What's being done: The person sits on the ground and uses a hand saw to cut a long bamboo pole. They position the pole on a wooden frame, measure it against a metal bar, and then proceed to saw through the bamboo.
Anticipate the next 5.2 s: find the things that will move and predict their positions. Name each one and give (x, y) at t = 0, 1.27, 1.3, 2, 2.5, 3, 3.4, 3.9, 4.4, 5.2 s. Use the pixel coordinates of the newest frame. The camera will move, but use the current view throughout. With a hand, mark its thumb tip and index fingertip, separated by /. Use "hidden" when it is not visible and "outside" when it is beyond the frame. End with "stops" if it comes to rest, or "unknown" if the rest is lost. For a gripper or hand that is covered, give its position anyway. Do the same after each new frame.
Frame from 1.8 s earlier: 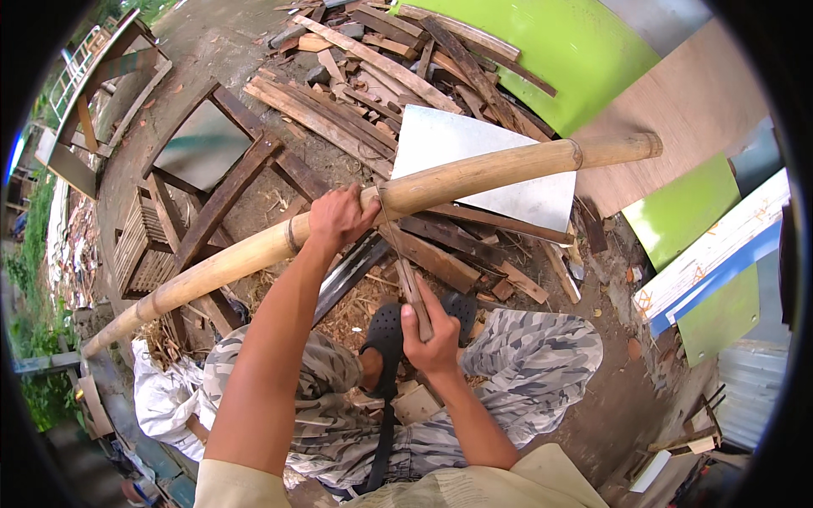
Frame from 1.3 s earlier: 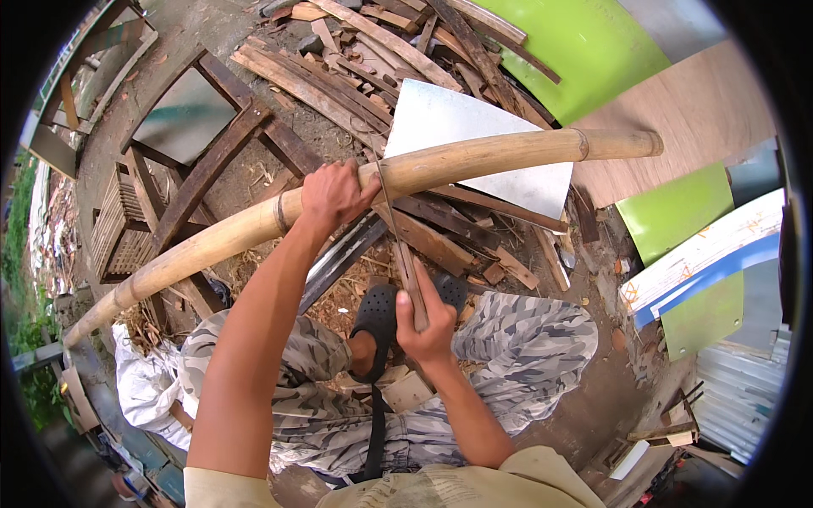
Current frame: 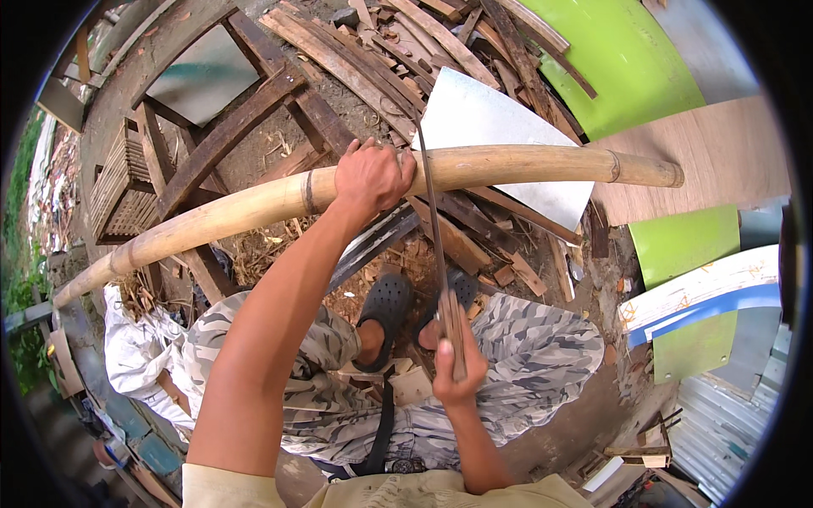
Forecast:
hand saw with wooden handle: (441, 260) (440, 281) (439, 265) (439, 221) (442, 259) (440, 245) (442, 250) (446, 262) (444, 284) (438, 225)
long bamboo pole: (381, 174) (400, 175) (403, 173) (395, 170) stops
right hand: (445, 331)/(461, 297) (444, 344)/(460, 307) (441, 327)/(458, 290) (444, 297)/(459, 262) (448, 332)/(463, 297) (447, 317)/(463, 281) (445, 336)/(462, 300) (451, 338)/(467, 302) (449, 354)/(465, 318) (443, 300)/(460, 266)

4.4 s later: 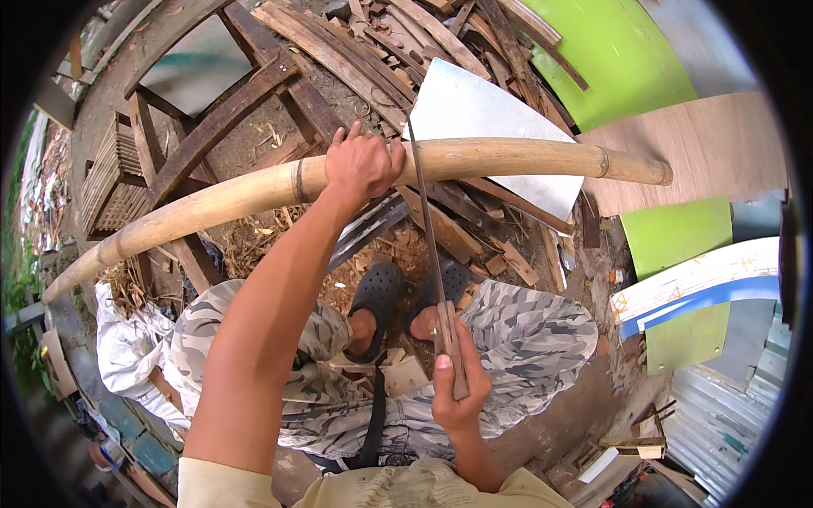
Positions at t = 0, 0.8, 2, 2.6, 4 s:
hand saw with wooden handle: (436, 269) (428, 210) (427, 225) (418, 171) (426, 238)
left hand: (396, 142)/(373, 153) (400, 143)/(374, 156) (402, 149)/(379, 146) (401, 149)/(372, 147) (396, 168)/(368, 143)
right hand: (442, 340)/(457, 304) (435, 286)/(451, 251) (430, 299)/(447, 265) (416, 252)/(433, 218) (426, 318)/(440, 288)

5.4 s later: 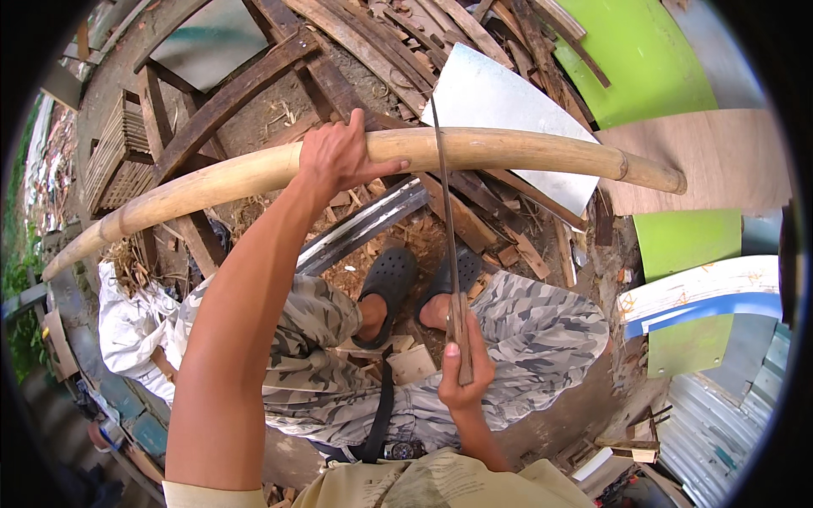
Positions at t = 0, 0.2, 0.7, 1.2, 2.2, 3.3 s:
hand saw with wooden handle: (452, 257) (443, 160) (445, 153) (444, 146) (454, 249) (458, 232)
right hand: (453, 331)/(470, 296) (448, 239)/(465, 207) (445, 226)/(462, 194) (449, 219)/(463, 190) (456, 342)/(472, 308) (455, 316)/(472, 285)

